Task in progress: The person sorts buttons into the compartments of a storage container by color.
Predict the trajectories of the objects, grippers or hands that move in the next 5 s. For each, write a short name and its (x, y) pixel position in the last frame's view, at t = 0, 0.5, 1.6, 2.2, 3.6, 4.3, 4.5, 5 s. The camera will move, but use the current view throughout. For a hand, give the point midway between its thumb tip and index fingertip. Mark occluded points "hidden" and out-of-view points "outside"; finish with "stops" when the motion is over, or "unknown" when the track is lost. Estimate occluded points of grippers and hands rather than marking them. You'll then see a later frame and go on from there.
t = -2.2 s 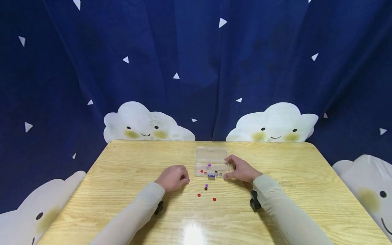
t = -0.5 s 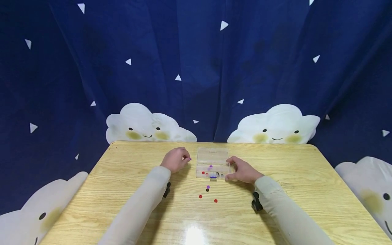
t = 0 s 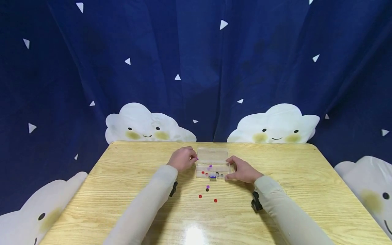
purple button: (197, 159) (205, 161) (211, 162) (211, 164) stops
left hand: (198, 160) (206, 161) (212, 162) (212, 164) (209, 184) (219, 197) (219, 201) (218, 201)

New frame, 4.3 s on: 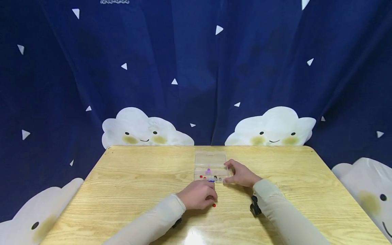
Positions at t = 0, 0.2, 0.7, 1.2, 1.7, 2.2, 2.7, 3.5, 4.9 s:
red button: (214, 206) (214, 206) (215, 206) (214, 205) (209, 194) (198, 181) (193, 175) (197, 170) (201, 174)
left hand: (217, 201) (217, 206) (216, 205) (216, 205) (210, 191) (199, 182) (194, 175) (198, 171) (201, 174)

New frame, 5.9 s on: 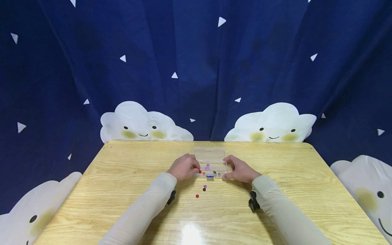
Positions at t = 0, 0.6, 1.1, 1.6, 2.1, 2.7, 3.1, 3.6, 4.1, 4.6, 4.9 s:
red button: (197, 196) (197, 196) (197, 196) (197, 196) (198, 196) (197, 197) (197, 197) (197, 196) (195, 193) (192, 188) (191, 182)
left hand: (200, 170) (200, 170) (200, 181) (200, 195) (200, 196) (199, 197) (199, 195) (198, 195) (196, 193) (193, 188) (192, 182)

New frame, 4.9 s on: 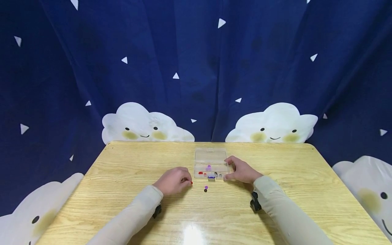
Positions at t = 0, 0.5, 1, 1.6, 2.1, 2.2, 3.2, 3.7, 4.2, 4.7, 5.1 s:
red button: (192, 182) (192, 174) (194, 171) (197, 169) (199, 171) (200, 171) stops
left hand: (193, 183) (193, 174) (195, 171) (198, 169) (200, 171) (200, 171) (202, 172) (202, 172) (204, 182) (207, 188) (207, 192)

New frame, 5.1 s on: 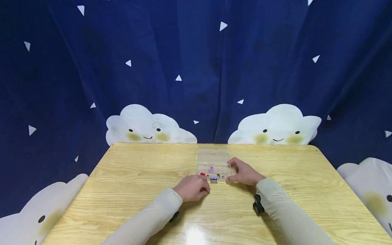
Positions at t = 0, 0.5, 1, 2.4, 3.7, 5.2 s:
dark brown button: (208, 193) (208, 193) (208, 193) (203, 185) (201, 168) (219, 170)
left hand: (209, 193) (209, 193) (209, 193) (203, 187) (202, 168) (219, 170)

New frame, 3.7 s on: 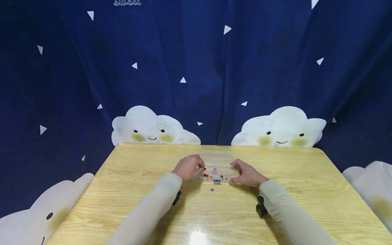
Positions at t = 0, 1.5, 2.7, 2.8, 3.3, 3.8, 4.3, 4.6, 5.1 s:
dark brown button: (205, 169) (223, 171) (225, 174) stops
left hand: (205, 169) (222, 171) (225, 175) (225, 175) (223, 175) (214, 184) (212, 189) stops

